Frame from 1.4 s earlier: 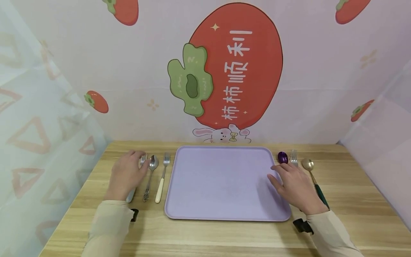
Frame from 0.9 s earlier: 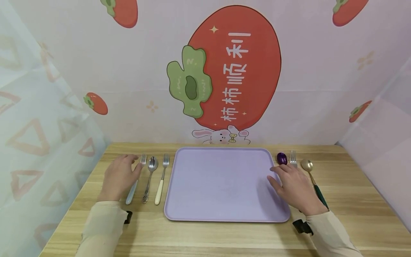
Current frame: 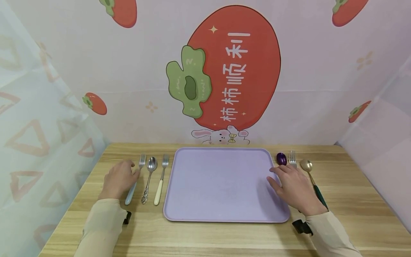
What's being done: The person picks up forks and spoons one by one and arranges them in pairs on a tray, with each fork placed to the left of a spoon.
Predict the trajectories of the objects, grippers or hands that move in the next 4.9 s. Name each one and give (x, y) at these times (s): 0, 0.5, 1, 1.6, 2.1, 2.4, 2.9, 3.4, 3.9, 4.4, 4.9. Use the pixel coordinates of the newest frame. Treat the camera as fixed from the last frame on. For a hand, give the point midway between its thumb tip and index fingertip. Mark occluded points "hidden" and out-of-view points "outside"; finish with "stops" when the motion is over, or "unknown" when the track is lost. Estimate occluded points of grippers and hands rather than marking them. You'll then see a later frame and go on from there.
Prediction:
fork with light blue handle: (136, 180) (136, 180) (136, 180) (135, 180) (135, 180) (135, 180) (135, 179) (134, 179) (134, 178) (135, 175) (138, 172)
left hand: (132, 170) (131, 172) (132, 176) (131, 179) (131, 178) (131, 178) (131, 178) (129, 176) (129, 176) (129, 173) (132, 168)

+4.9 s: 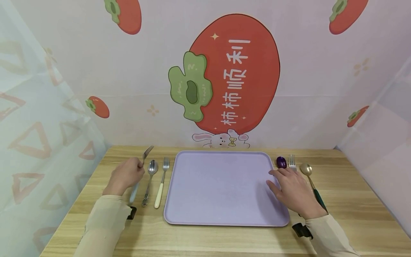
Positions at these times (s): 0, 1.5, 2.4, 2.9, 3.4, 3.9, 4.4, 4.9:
fork with light blue handle: (139, 175) (153, 170) (161, 169) (165, 168) (170, 168) (175, 169) stops
left hand: (134, 171) (151, 166) (159, 164) (163, 164) (167, 165) (172, 165) stops

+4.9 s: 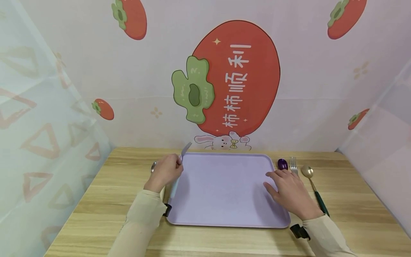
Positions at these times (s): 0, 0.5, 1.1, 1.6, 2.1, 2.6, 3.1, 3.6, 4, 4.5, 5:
fork with light blue handle: (179, 171) (182, 172) (187, 174) (189, 176) (189, 177) (189, 179) (189, 182) (188, 183) stops
left hand: (177, 167) (181, 168) (185, 170) (187, 173) (188, 174) (186, 177) (186, 180) (185, 182) stops

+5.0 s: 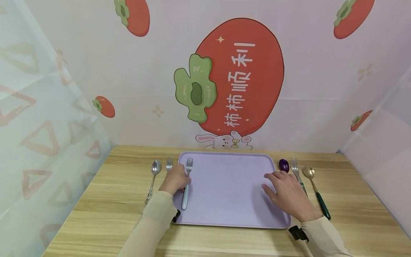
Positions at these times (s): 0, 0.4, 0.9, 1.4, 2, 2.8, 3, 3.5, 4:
left hand: (184, 181) (183, 181) (183, 181) (184, 180) (182, 176) (181, 168) (180, 168) (179, 168) (175, 169)

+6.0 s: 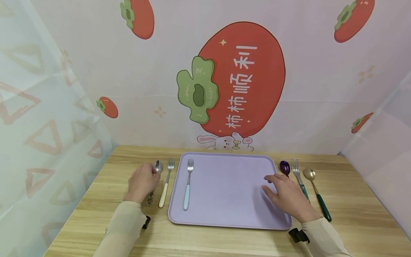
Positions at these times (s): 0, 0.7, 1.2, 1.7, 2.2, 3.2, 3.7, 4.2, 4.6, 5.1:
silver spoon with ornate handle: (153, 183) (153, 183) (153, 183) (154, 183) (153, 183) (153, 181) (152, 180) (153, 178) (156, 176) (164, 175)
left hand: (154, 175) (150, 181) (149, 184) (149, 185) (148, 184) (147, 184) (148, 182) (148, 181) (151, 178) (162, 176)

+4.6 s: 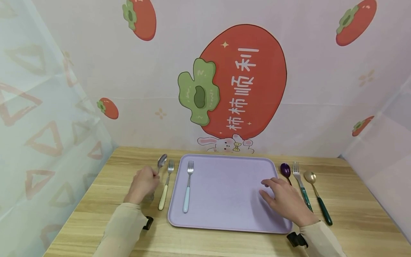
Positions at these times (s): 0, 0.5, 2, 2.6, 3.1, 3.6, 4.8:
silver spoon with ornate handle: (156, 178) (164, 177) (191, 180) (199, 183) (202, 186) stops
left hand: (151, 180) (162, 178) (188, 180) (196, 183) (198, 187) stops

